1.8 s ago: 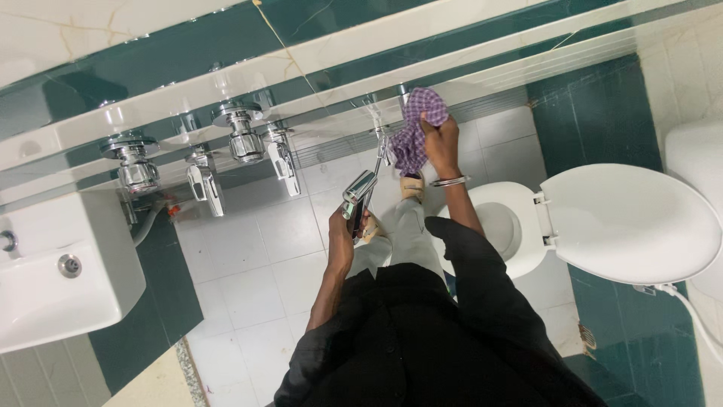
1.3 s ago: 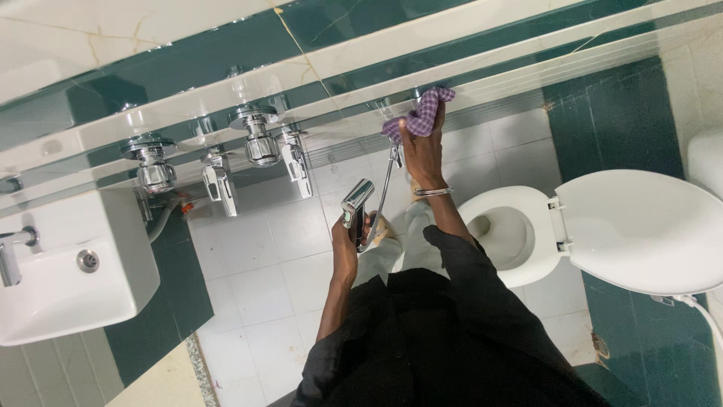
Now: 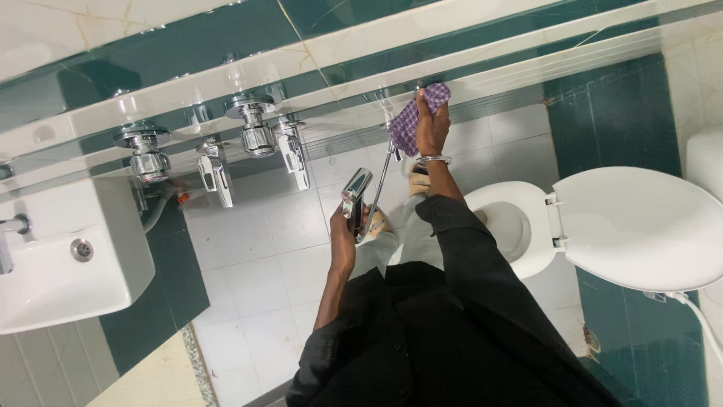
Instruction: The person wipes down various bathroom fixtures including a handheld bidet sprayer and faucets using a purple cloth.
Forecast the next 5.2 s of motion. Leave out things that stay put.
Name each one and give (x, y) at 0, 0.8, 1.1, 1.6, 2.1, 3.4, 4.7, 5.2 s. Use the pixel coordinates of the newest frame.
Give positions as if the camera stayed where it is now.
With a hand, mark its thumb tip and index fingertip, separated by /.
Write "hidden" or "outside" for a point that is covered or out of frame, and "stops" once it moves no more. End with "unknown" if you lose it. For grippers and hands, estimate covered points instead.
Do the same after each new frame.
purple checkered cloth: (413, 118) (444, 154) (474, 168) (472, 169) (453, 155) (400, 222) (392, 138) (391, 139)
chrome handheld bidet sprayer: (355, 194) (383, 142) (432, 100) (421, 88) (435, 99) stops
left hand: (341, 205)/(366, 209) (389, 156)/(396, 158) (440, 121)/(426, 110) (435, 99)/(428, 91) (422, 134)/(408, 107) (386, 213)/(379, 199) (399, 212)/(387, 196) (395, 203)/(389, 193)
right hand: (419, 92)/(428, 89) (454, 138)/(446, 136) (493, 151)/(481, 147) (489, 150)/(475, 149) (473, 147)/(456, 142) (421, 219)/(414, 208) (384, 153)/(396, 130) (392, 153)/(394, 132)

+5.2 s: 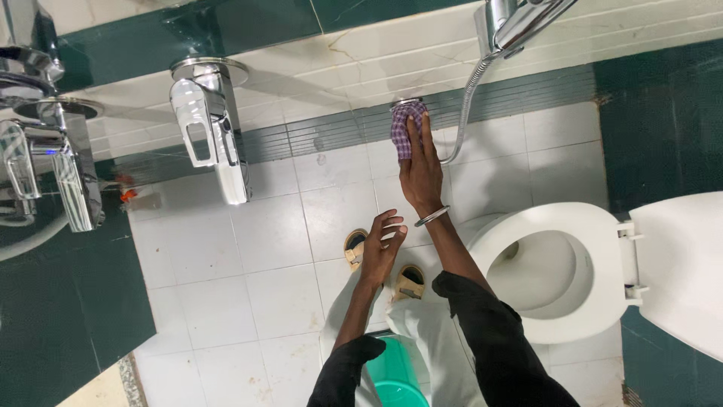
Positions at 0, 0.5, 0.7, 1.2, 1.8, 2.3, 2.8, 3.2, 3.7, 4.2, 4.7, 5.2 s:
purple checkered cloth: (404, 127) (412, 133) (426, 161) (413, 147) (402, 112) (401, 125) (418, 166) (376, 241) (276, 366) outside outside outside
left hand: (405, 228)/(395, 211) (413, 194)/(397, 176) (418, 180)/(395, 159) (419, 178)/(395, 158) (420, 186)/(389, 152) (411, 188)/(385, 162) (432, 207)/(411, 187) (364, 277)/(338, 253) outside/(221, 366) outside outside outside
right hand: (404, 151)/(411, 115) (417, 164)/(417, 130) (431, 176)/(434, 148) (408, 164)/(414, 150) (406, 131)/(407, 104) (407, 152)/(399, 116) (416, 172)/(418, 173) (399, 233)/(382, 226) (303, 323)/(283, 312) outside outside outside

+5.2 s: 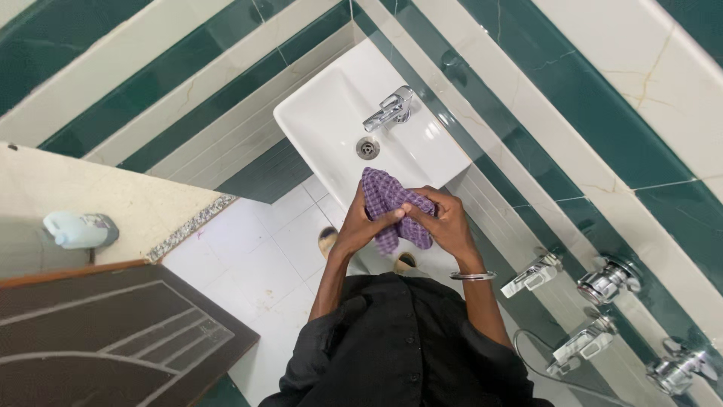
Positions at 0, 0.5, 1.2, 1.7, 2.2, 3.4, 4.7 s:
purple checkered cloth: (393, 208) (353, 139) (379, 118) (367, 127) (365, 123) (387, 109) (364, 128)
left hand: (400, 213)/(380, 178) (344, 134)/(342, 127) (380, 107)/(377, 99) (375, 113)/(375, 109) (372, 113)/(372, 108) (383, 104)/(395, 85) (366, 116)/(375, 103)
right hand: (404, 207)/(403, 194) (378, 134)/(379, 131) (388, 117)/(396, 119) (378, 120)/(386, 124) (376, 119)/(383, 125) (383, 117)/(408, 111) (372, 123)/(383, 123)

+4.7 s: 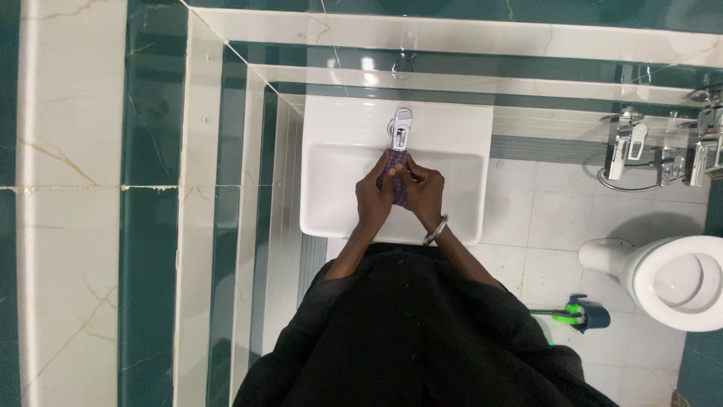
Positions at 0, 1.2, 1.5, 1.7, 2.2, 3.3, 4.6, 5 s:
purple checkered cloth: (396, 176) (400, 167) (395, 189) (390, 208) (392, 176) (399, 155) (403, 157) (400, 145)
left hand: (393, 168)/(385, 149) (393, 144)/(391, 118) (396, 178)/(389, 160) (391, 206)/(385, 185) (385, 181)/(388, 164) (401, 129)/(399, 110) (403, 134)/(397, 112) (399, 111)/(399, 112)
right hand: (399, 167)/(404, 155) (409, 142)/(414, 118) (401, 174)/(407, 167) (394, 205)/(403, 194) (396, 180)/(398, 161) (402, 127)/(406, 103) (403, 132)/(405, 109) (403, 108)/(403, 106)

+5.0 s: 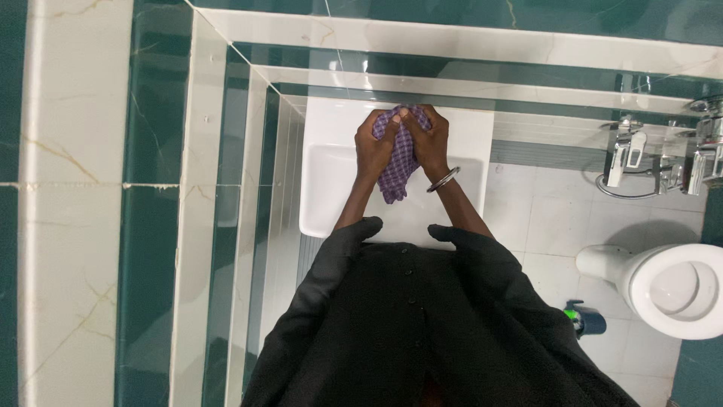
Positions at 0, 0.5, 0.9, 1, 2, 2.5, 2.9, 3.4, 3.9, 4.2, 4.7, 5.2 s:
purple checkered cloth: (399, 150) (398, 148) (403, 167) (403, 156) (419, 187) (425, 148) (422, 147) (414, 128) (429, 102) (408, 117) (395, 140) (403, 146)
left hand: (398, 117)/(398, 118) (396, 113)/(395, 116) (403, 144)/(394, 122) (400, 132)/(397, 120) (412, 177)/(392, 171) (412, 170)/(390, 161) (409, 169)/(392, 159) (409, 172)/(390, 161) (408, 173)/(380, 165) (405, 178)/(365, 175) (421, 191)/(378, 180) (427, 178)/(384, 167)
right hand: (402, 113)/(402, 112) (402, 105)/(407, 107) (402, 141)/(406, 116) (404, 124)/(405, 115) (415, 175)/(416, 153) (437, 138)/(427, 116) (429, 94)/(391, 115) (393, 102)/(394, 129) (370, 167)/(411, 153) (369, 196)/(411, 172) (422, 225)/(390, 188) (431, 183)/(422, 172)

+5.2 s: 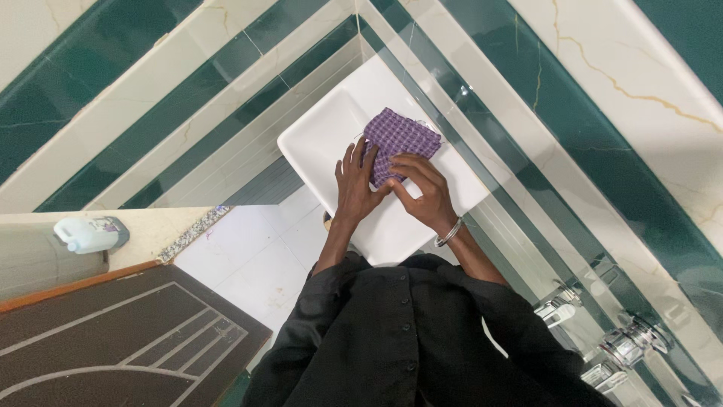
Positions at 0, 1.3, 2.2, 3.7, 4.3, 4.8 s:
purple checkered cloth: (399, 142) (403, 154) (401, 156) (405, 191) (410, 150) (405, 168)
left hand: (395, 186)/(374, 148) (411, 174)/(406, 150) (398, 178)/(398, 157) (401, 181)/(398, 158) (412, 131)/(401, 135) (406, 143)/(400, 139)
right hand: (390, 184)/(391, 170) (420, 184)/(426, 172) (416, 199)/(426, 179) (418, 166)/(420, 164) (416, 120)/(422, 125) (411, 139)/(422, 122)

